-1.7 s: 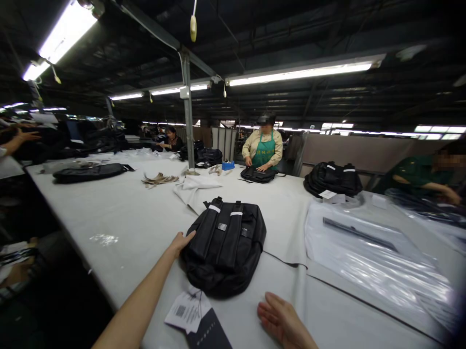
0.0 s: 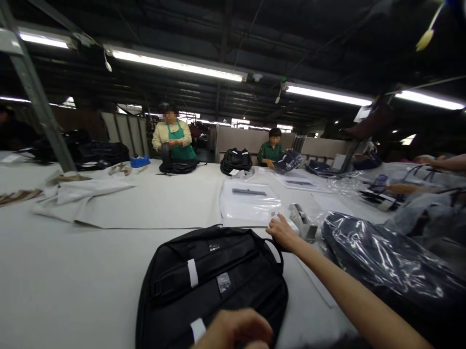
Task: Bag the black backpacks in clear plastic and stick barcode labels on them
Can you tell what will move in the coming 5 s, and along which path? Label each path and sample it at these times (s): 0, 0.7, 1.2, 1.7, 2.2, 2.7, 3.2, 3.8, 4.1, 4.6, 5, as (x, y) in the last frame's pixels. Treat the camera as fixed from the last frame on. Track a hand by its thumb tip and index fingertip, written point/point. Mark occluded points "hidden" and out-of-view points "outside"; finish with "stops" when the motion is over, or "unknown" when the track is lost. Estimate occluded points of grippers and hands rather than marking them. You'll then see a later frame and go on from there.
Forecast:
black backpack: (213, 289) (215, 292) (238, 279) (240, 267) (243, 252) (243, 252) (243, 252) (243, 252) (243, 252) (244, 257) (243, 253)
paper hang tags: (285, 223) (250, 215) (250, 215) (242, 207) (245, 204) (256, 195) (254, 207) (256, 217) (255, 225) (256, 233) (248, 231)
right hand: (271, 232)/(269, 238) (278, 289)/(280, 301) (274, 253)/(277, 244) (250, 227)/(251, 229) (245, 225)/(244, 224) (253, 222)/(251, 224) (256, 224)/(254, 221) (257, 229)/(253, 230) (256, 229)/(252, 230) (260, 234)/(258, 236) (246, 240)/(248, 242)

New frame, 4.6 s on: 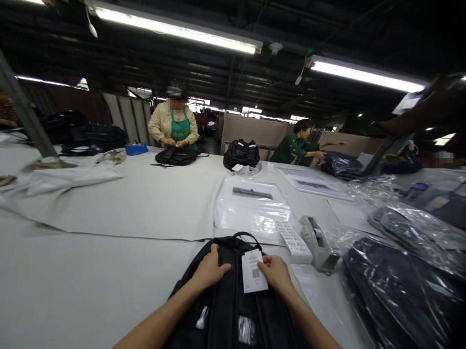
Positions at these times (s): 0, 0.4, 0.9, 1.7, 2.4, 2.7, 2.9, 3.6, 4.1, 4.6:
black backpack: (229, 318) (227, 316) (231, 340) outside outside outside outside outside outside outside
paper hang tags: (253, 271) (241, 264) (212, 264) (210, 270) hidden hidden hidden hidden hidden hidden
left hand: (228, 264)/(222, 251) (224, 250)/(217, 260) (221, 259)/(209, 237) (219, 259)/(204, 242) (230, 274)/(226, 251) outside outside outside outside outside
right hand: (260, 262)/(256, 263) (239, 271)/(242, 276) (254, 267)/(255, 264) (283, 298)/(293, 294) outside outside outside outside outside outside

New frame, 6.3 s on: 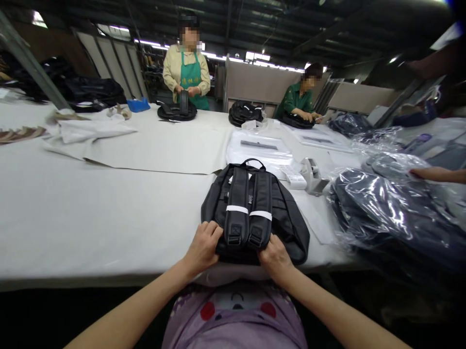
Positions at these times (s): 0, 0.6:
left hand: (212, 248)/(220, 241) (220, 237)/(225, 231)
right hand: (261, 248)/(255, 251) (270, 246)/(262, 241)

